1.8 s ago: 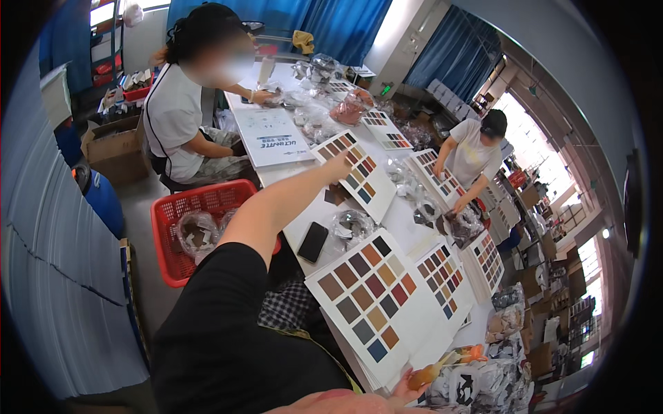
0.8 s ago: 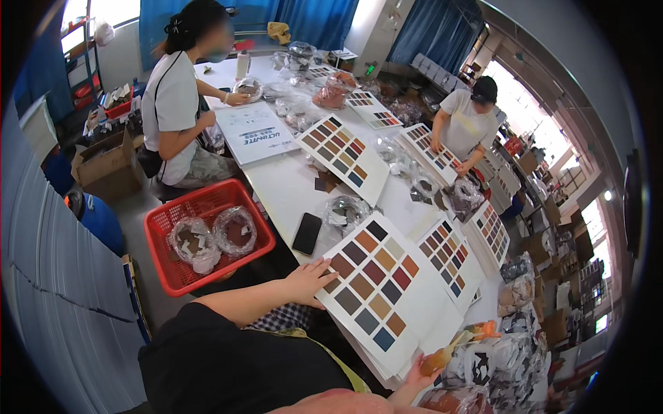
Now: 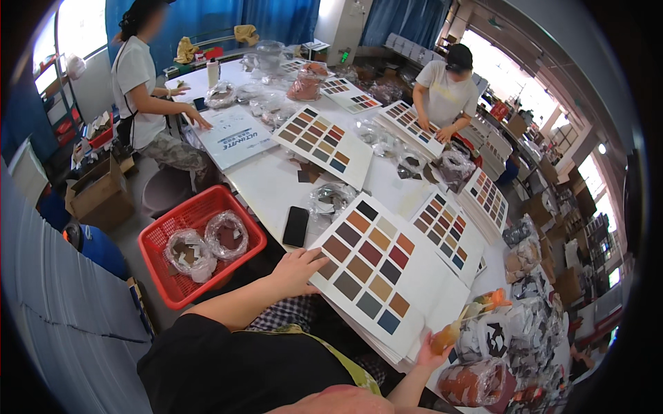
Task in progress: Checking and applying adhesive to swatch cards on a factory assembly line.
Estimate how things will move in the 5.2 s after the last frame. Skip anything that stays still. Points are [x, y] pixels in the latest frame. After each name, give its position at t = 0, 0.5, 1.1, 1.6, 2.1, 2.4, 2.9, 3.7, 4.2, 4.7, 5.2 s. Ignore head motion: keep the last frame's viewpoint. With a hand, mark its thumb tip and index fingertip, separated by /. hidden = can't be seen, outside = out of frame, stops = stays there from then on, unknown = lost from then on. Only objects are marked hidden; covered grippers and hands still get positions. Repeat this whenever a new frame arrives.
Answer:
amber glue squeeze bottle: [445, 337] [447, 337] [447, 338] [445, 339] [446, 338] [446, 335] [447, 341] [425, 327] [424, 328] [423, 329] [415, 324]
white color swatch card: [383, 271] [383, 271] [384, 269] [380, 272] [384, 270] [383, 272] [386, 273] [372, 279] stops
right hand: [454, 345]/[451, 334] [454, 344]/[451, 334] [453, 345]/[451, 333] [453, 345]/[449, 333] [454, 345]/[451, 334] [452, 345]/[450, 334] [451, 351]/[451, 341] [425, 332]/[438, 336] [426, 333]/[437, 337] [422, 334]/[433, 338] [419, 328]/[429, 331]

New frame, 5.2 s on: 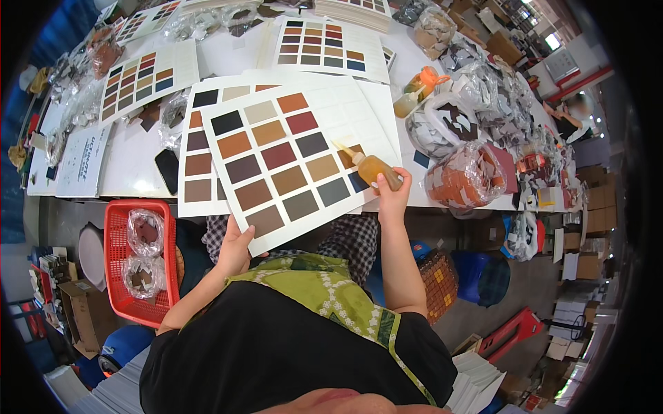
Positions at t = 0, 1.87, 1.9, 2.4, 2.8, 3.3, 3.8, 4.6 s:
amber glue squeeze bottle: [375, 171] [368, 136] [367, 136] [369, 123] [363, 117] [375, 114] [380, 122] [385, 134]
white color swatch card: [293, 157] [293, 155] [292, 154] [293, 155] [292, 154] [288, 157] [280, 159] [287, 156]
left hand: [252, 227]/[245, 205] [253, 226]/[245, 204] [253, 226]/[245, 203] [254, 227]/[245, 203] [253, 227]/[245, 203] [238, 230]/[231, 206] [227, 231]/[221, 207] [233, 226]/[227, 203]
right hand: [382, 175]/[395, 169] [373, 140]/[388, 136] [370, 140]/[384, 136] [372, 126]/[385, 123] [366, 119]/[379, 116] [383, 116]/[392, 115] [385, 124]/[397, 122] [390, 137]/[402, 135]

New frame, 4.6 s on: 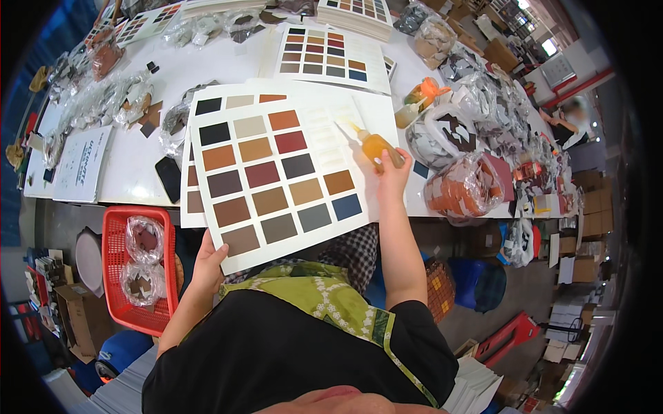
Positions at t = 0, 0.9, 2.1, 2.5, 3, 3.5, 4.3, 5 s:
amber glue squeeze bottle: [378, 149] [388, 166] [394, 189] [403, 201] [397, 208] [398, 216] [409, 230] [408, 231]
right hand: [383, 153]/[396, 150] [393, 170]/[405, 169] [397, 193]/[410, 191] [410, 205]/[420, 205] [404, 214]/[415, 211] [407, 222]/[416, 219] [415, 238]/[424, 235] [414, 237]/[423, 234]

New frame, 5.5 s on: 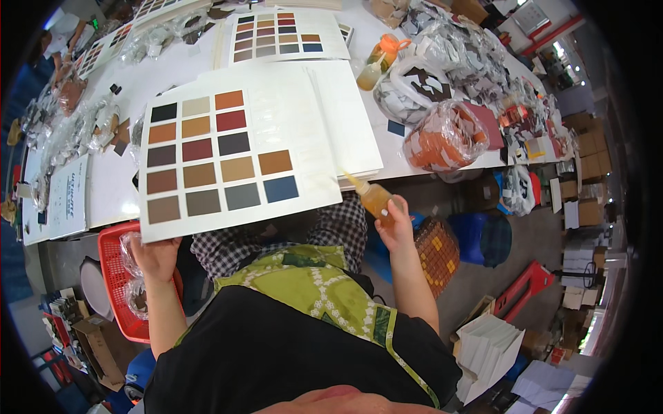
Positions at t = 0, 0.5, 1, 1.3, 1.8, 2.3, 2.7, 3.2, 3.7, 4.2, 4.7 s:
amber glue squeeze bottle: [375, 200] [357, 184] [324, 140] [338, 142] [341, 153] [334, 152] [369, 146] [361, 142] [364, 156] [361, 153] [363, 150]
white color swatch card: [230, 153] [212, 138] [83, 86] [101, 86] [112, 103] stops
white color swatch card: [175, 104] [175, 104] [175, 104] [175, 104] [175, 104] [219, 142] [237, 153] [242, 157] stops
white color swatch card: [286, 35] [286, 35] [286, 35] [286, 35] [286, 35] [286, 35] [286, 35] [286, 35] [276, 39] [263, 20] [218, 32]
left hand: [141, 232]/[157, 209] [169, 204]/[157, 189] [63, 146]/[57, 140] [83, 129]/[81, 125] [134, 180]/[134, 171] [145, 209]/[134, 181] [182, 237]/[168, 215] [193, 66]/[191, 65] [235, 66]/[220, 67] [215, 44]/[215, 38] [177, 64]/[172, 64]
right hand: [390, 202]/[393, 196] [375, 184]/[368, 171] [347, 142]/[331, 133] [356, 146]/[350, 136] [358, 158]/[349, 147] [352, 158]/[348, 149] [387, 155]/[374, 141] [375, 147]/[362, 134] [378, 158]/[363, 144] stops

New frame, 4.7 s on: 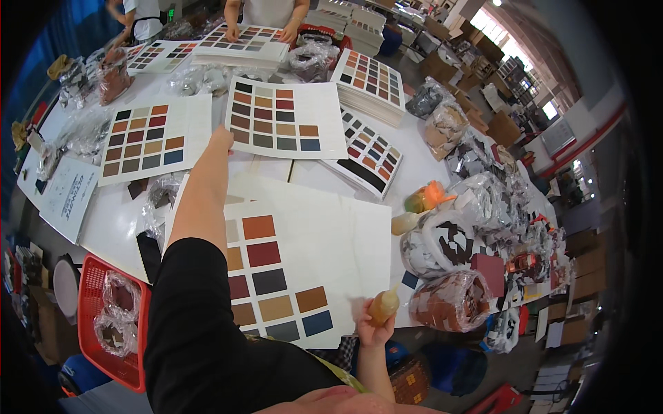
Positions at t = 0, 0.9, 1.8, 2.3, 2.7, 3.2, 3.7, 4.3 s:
amber glue squeeze bottle: [384, 305] [380, 293] [365, 297] [358, 300] [359, 293] [353, 288] [345, 281] [339, 270]
white color swatch card: [284, 118] [279, 132] stops
left hand: [235, 135]/[229, 130] [188, 337]/[190, 334] [223, 350]/[228, 343] stops
right hand: [396, 312]/[387, 297] [393, 305]/[391, 294] [368, 305]/[382, 298] [361, 308]/[375, 302] [363, 300]/[378, 294] [361, 295]/[373, 287] [350, 287]/[365, 280] [346, 276]/[360, 268]

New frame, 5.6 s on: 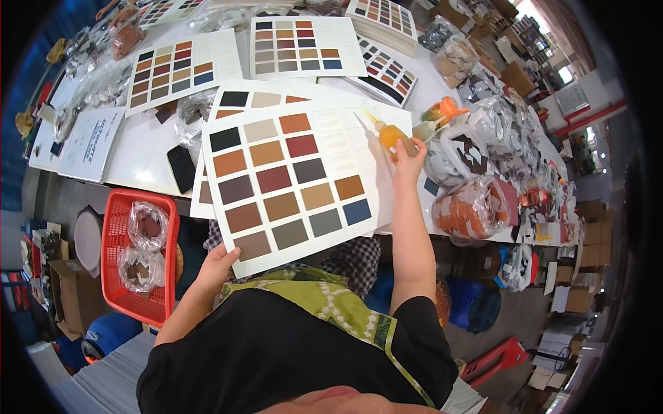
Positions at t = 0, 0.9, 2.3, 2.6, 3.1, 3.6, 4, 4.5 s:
amber glue squeeze bottle: [394, 138] [386, 148] [395, 176] [400, 184] [403, 195] [408, 207] [402, 213] [401, 221]
right hand: [398, 141]/[411, 139] [390, 152]/[404, 149] [401, 181]/[411, 178] [404, 189]/[417, 187] [408, 199]/[420, 197] [415, 211]/[424, 209] [410, 218]/[419, 215] [414, 226]/[421, 223]

